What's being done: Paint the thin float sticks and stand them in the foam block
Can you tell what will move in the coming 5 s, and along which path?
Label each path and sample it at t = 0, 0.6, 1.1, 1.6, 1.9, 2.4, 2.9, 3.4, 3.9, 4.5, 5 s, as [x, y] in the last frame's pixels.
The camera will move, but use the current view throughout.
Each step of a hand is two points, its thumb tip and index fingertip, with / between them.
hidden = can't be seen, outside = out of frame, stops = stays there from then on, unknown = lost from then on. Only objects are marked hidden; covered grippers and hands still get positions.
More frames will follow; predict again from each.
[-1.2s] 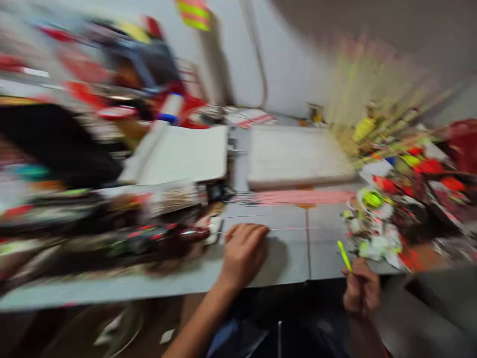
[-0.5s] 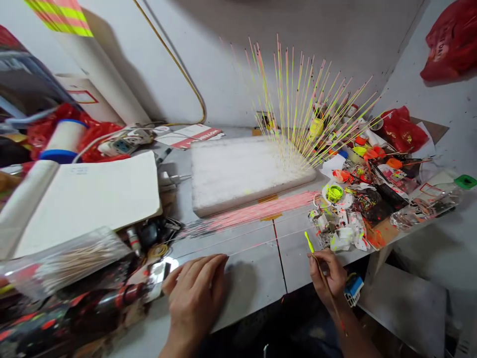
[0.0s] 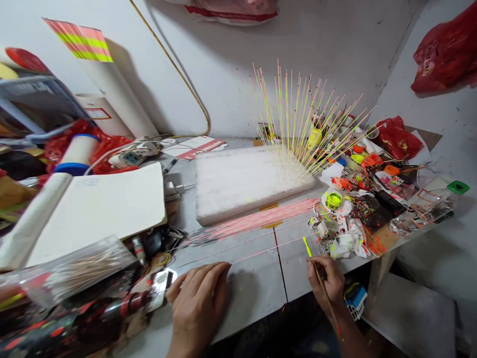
thin paintbrush with neon yellow tip: [323, 287] [326, 286] [315, 293] [315, 291] [316, 290] [303, 295] [303, 292] [299, 296] [303, 294] [286, 304] [291, 301]
left hand: [225, 268]/[229, 267] [223, 269]/[229, 267] [222, 270]/[229, 268] [222, 270]/[228, 268] [222, 270]/[229, 268] [218, 273]/[228, 269] stops
right hand: [313, 263]/[310, 263] [316, 263]/[314, 262] [304, 271]/[300, 271] [304, 268]/[300, 268] [306, 268]/[302, 267] [292, 276]/[288, 276] [293, 274]/[290, 274] [291, 280]/[287, 282] [293, 276]/[290, 276] [276, 282]/[272, 283] [281, 281]/[277, 281]

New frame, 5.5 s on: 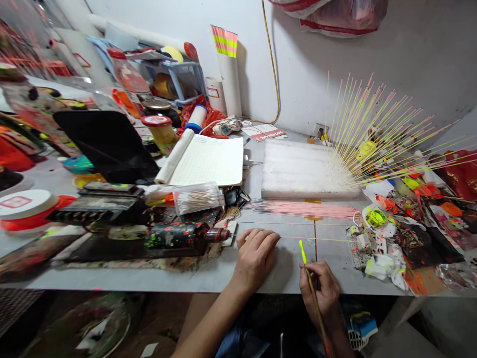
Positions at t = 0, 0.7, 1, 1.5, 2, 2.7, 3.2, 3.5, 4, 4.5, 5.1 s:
thin paintbrush with neon yellow tip: [314, 292] [314, 290] [311, 293] [298, 289] [300, 287] [287, 292] [280, 290] [283, 286] [277, 290] [265, 290] [267, 286]
thin float stick: [296, 238] [292, 240] [291, 241] [285, 243] [282, 244] [265, 248] [249, 247] [253, 245] [256, 246] [230, 247] [232, 246]
left hand: [273, 238]/[280, 240] [271, 240]/[281, 240] [271, 240]/[280, 240] [270, 240]/[279, 241] [269, 240]/[279, 241] [251, 241]/[262, 240] [249, 241]/[261, 239] [250, 242]/[262, 240] [248, 241]/[261, 239] [239, 242]/[250, 240] [240, 243]/[251, 239]
right hand: [306, 271]/[302, 269] [307, 268]/[303, 268] [303, 274]/[299, 273] [291, 268]/[286, 268] [293, 267]/[288, 267] [280, 278]/[275, 276] [275, 270]/[270, 267] [279, 270]/[273, 266] [274, 279]/[267, 276] [263, 274]/[256, 268] [265, 273]/[259, 268]

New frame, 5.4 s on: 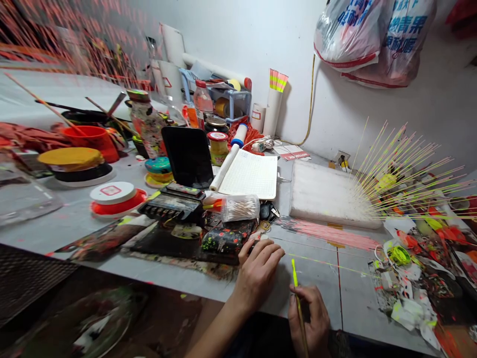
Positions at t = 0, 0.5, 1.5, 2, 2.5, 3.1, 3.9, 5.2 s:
thin paintbrush with neon yellow tip: [300, 308] [304, 325] hidden hidden [374, 308] [410, 346] [439, 276] hidden
thin float stick: [309, 260] [337, 254] [353, 161] [352, 161] [357, 157] [360, 148] stops
left hand: [276, 256]/[286, 255] [281, 248]/[285, 251] [341, 183]/[336, 181] [338, 185]/[333, 182] [340, 185]/[335, 183] [319, 244]/[315, 226] [317, 225]/[314, 227] [323, 266]/[334, 267]
right hand: [297, 299]/[291, 292] [302, 319]/[298, 318] unknown

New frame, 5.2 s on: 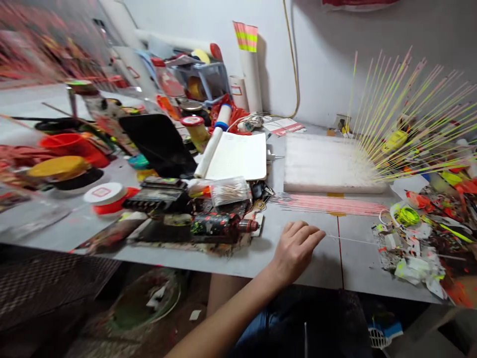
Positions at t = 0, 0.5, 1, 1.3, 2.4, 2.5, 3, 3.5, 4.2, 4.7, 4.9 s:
thin paintbrush with neon yellow tip: hidden hidden outside outside [402, 296] [401, 296] [397, 290] [399, 293] [395, 294] [387, 290] [388, 289]
thin float stick: [335, 237] [321, 242] [318, 234] [329, 231] [326, 228] [326, 228] [328, 229] [329, 229] [327, 228] stops
left hand: [314, 236]/[326, 236] [295, 237]/[304, 242] [287, 232]/[297, 236] [312, 230]/[315, 231] [307, 228]/[314, 226] [306, 228]/[313, 225] [311, 227]/[316, 226] [314, 227]/[316, 227] [312, 227]/[314, 228] stops

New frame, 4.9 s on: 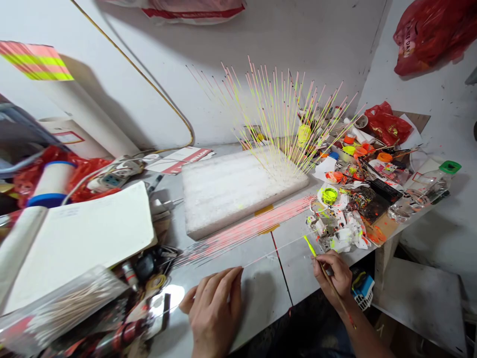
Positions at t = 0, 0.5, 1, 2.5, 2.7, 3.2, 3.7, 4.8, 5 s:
thin paintbrush with neon yellow tip: [329, 280] [326, 288] [316, 290] [309, 295] [301, 303] [294, 302] [292, 305] [282, 308] [270, 321]
thin float stick: [255, 262] [254, 262] [254, 263] [251, 266] [251, 266] [250, 267] [247, 270] [235, 277] [234, 279]
left hand: [234, 273]/[242, 269] [233, 274]/[241, 270] [235, 275]/[241, 270] [234, 277]/[241, 273] [233, 278]/[241, 272] [233, 279]/[241, 275] [227, 283]/[236, 278] [195, 303]/[211, 293] [194, 304]/[210, 293]
right hand: [317, 259]/[315, 261] [313, 267]/[311, 269] [304, 270]/[302, 272] [298, 278]/[295, 280] [290, 286]/[287, 290] [284, 287]/[280, 289] [285, 295]/[280, 298] [274, 298]/[269, 300] [263, 308]/[255, 316]

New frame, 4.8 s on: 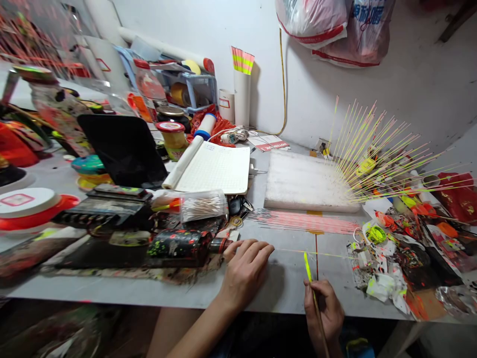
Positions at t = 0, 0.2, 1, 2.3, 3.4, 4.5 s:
thin paintbrush with neon yellow tip: [316, 304] [306, 306] [303, 304] [289, 305] [266, 305] [267, 307]
thin float stick: [294, 252] [293, 253] [292, 252] [289, 252] [280, 253] [281, 253]
left hand: [265, 251]/[274, 252] [264, 252]/[274, 251] [263, 252]/[275, 252] [261, 254]/[272, 253] [243, 255]/[254, 252] [244, 255]/[254, 251]
right hand: [310, 290]/[307, 289] [301, 292]/[298, 293] [297, 288]/[294, 288] [284, 290]/[279, 289] [264, 290]/[256, 291] [265, 295]/[257, 296]

